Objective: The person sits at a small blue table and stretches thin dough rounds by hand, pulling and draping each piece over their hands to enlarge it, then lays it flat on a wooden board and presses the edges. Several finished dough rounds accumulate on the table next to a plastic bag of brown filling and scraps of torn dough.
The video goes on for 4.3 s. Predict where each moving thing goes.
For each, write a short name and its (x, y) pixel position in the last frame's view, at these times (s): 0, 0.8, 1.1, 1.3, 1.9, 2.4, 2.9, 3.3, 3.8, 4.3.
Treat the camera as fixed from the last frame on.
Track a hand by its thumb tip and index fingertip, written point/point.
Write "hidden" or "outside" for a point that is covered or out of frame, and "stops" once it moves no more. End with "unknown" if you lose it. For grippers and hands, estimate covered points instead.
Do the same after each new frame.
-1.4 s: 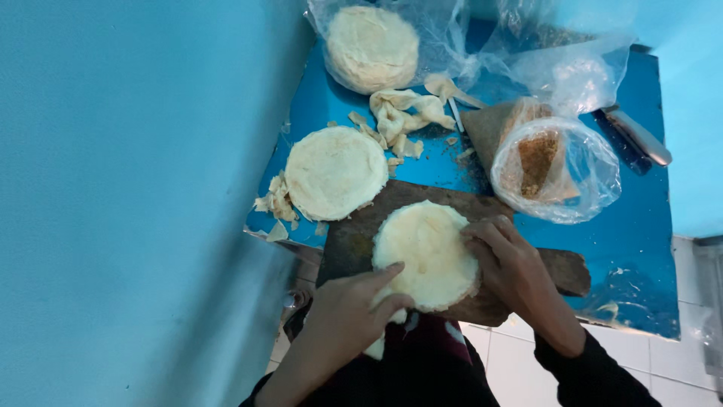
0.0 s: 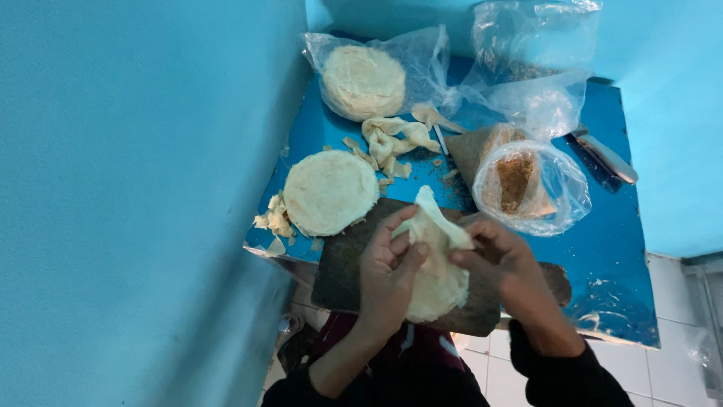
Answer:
thin round dough sheet: (438, 249) (495, 248) (418, 265) (419, 270) (417, 273) (431, 283) stops
layered thin dough sheets: (420, 232) (297, 273) (307, 276) (356, 292) (315, 323) (415, 273) (437, 232) (438, 229) (433, 224) (437, 257)
left hand: (423, 247)/(414, 210) (267, 261)/(265, 235) (290, 249)/(300, 224) (378, 291)/(378, 259) (403, 317)/(400, 293) (409, 265)/(409, 234) (413, 233)/(417, 215) (432, 237)/(425, 209) (435, 245)/(437, 219) (418, 235)/(422, 220)
right hand: (453, 254)/(459, 242) (510, 217)/(512, 203) (456, 236)/(455, 222) (452, 258)/(451, 243) (449, 266)/(453, 249) (440, 269)/(443, 249) (447, 260)/(465, 240) (459, 252)/(460, 246) (451, 247)/(462, 230) (461, 243)/(465, 228)

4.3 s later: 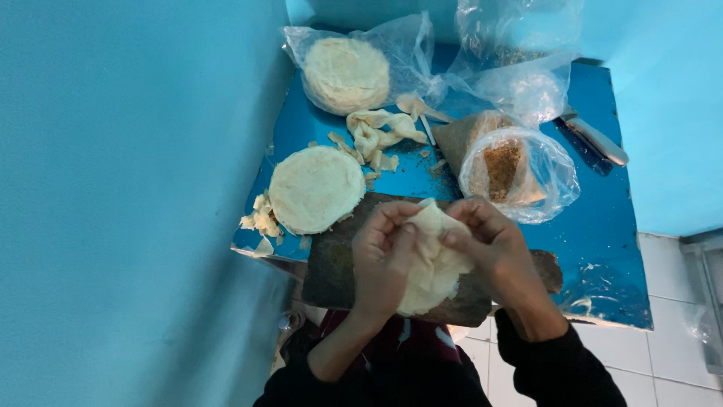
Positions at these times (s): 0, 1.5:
layered thin dough sheets: (429, 249) (422, 233)
left hand: (409, 227)/(413, 211) (394, 235)/(397, 222)
right hand: (453, 233)/(457, 218) (460, 237)/(468, 228)

